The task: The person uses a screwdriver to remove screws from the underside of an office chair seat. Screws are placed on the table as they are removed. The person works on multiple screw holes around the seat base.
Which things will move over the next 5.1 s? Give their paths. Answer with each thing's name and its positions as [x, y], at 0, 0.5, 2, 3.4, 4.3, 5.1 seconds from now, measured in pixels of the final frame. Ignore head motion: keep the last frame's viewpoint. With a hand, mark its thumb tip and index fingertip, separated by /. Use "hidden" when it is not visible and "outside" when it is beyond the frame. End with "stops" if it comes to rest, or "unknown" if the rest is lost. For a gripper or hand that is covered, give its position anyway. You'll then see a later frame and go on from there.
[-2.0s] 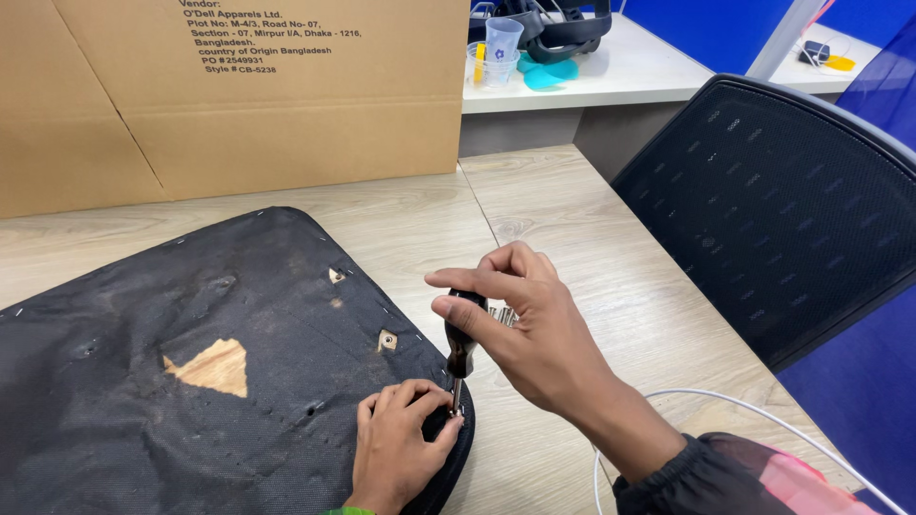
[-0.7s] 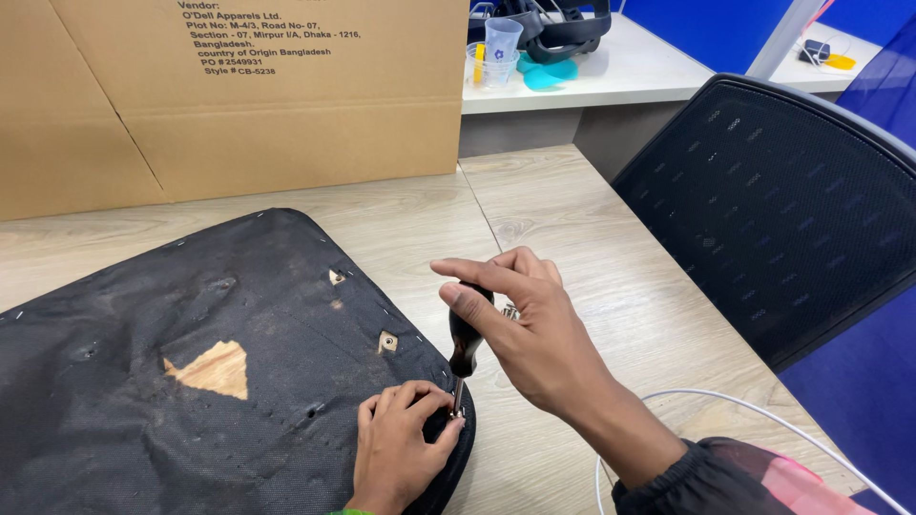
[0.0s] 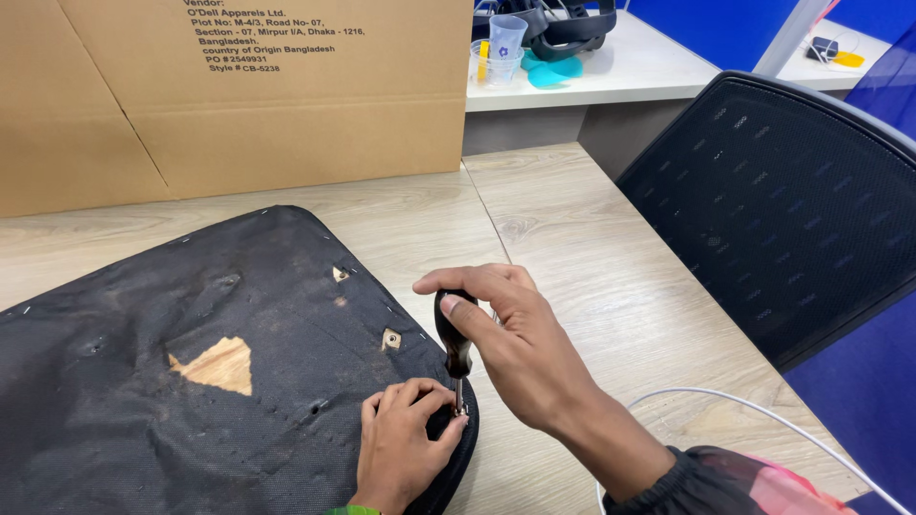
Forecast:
right hand: [436, 306]/[415, 294] [459, 297]/[440, 287] [445, 321]/[417, 284] [448, 319]/[418, 294] [444, 311]/[445, 284] [441, 332]/[436, 280]

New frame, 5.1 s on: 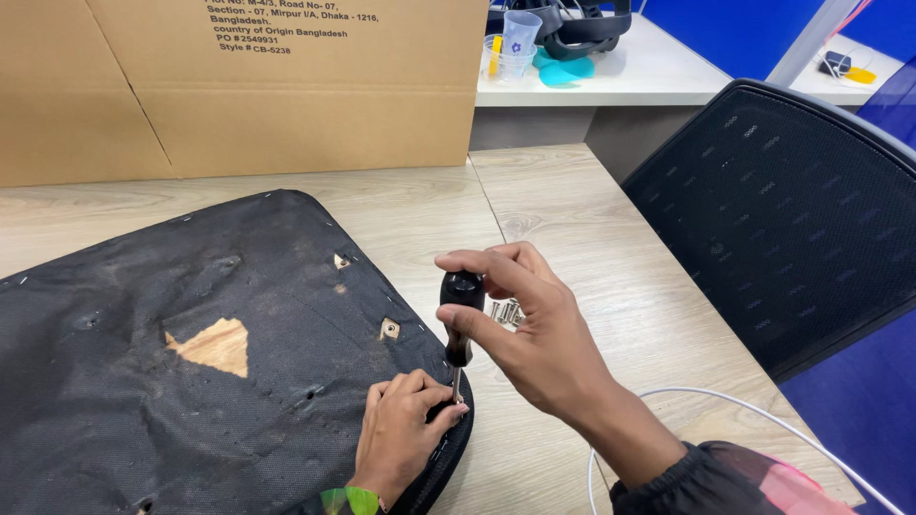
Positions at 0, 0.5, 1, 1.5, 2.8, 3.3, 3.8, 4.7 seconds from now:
right hand: [443, 321]/[439, 269] [454, 311]/[445, 273] [463, 313]/[445, 273] [458, 313]/[441, 280] [442, 321]/[437, 286] [445, 315]/[431, 292] [450, 306]/[441, 282] [455, 310]/[431, 277]

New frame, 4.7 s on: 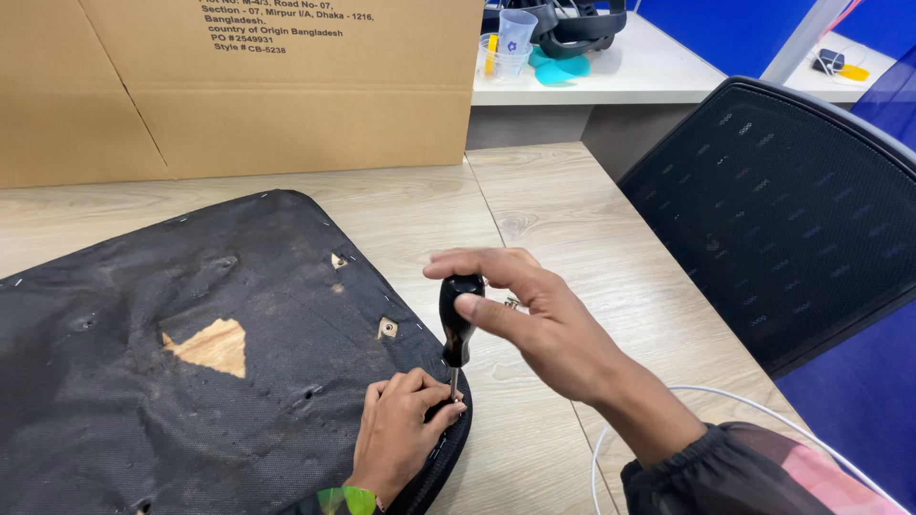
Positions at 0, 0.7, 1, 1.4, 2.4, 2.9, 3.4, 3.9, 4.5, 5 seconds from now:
right hand: [452, 308]/[429, 276] [466, 303]/[441, 263] [453, 304]/[432, 281] [463, 302]/[426, 282] [466, 291]/[441, 259] [459, 311]/[434, 271] [468, 297]/[455, 242] [463, 301]/[444, 270] [472, 300]/[456, 261] [449, 314]/[441, 284]

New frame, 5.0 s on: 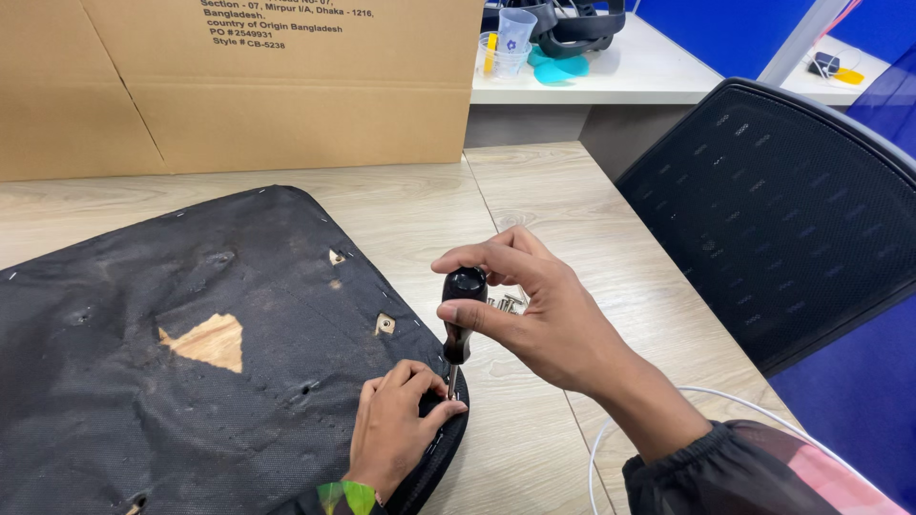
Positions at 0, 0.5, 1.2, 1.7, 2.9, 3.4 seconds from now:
left hand: [464, 408]/[443, 391] [457, 404]/[449, 394] [445, 400]/[449, 387] [462, 411]/[449, 388] [467, 410]/[449, 391] [455, 405]/[456, 399]
right hand: [444, 309]/[437, 279] [460, 307]/[444, 269] [447, 306]/[459, 268] [446, 309]/[438, 281] [435, 306]/[454, 279] [479, 298]/[448, 276]

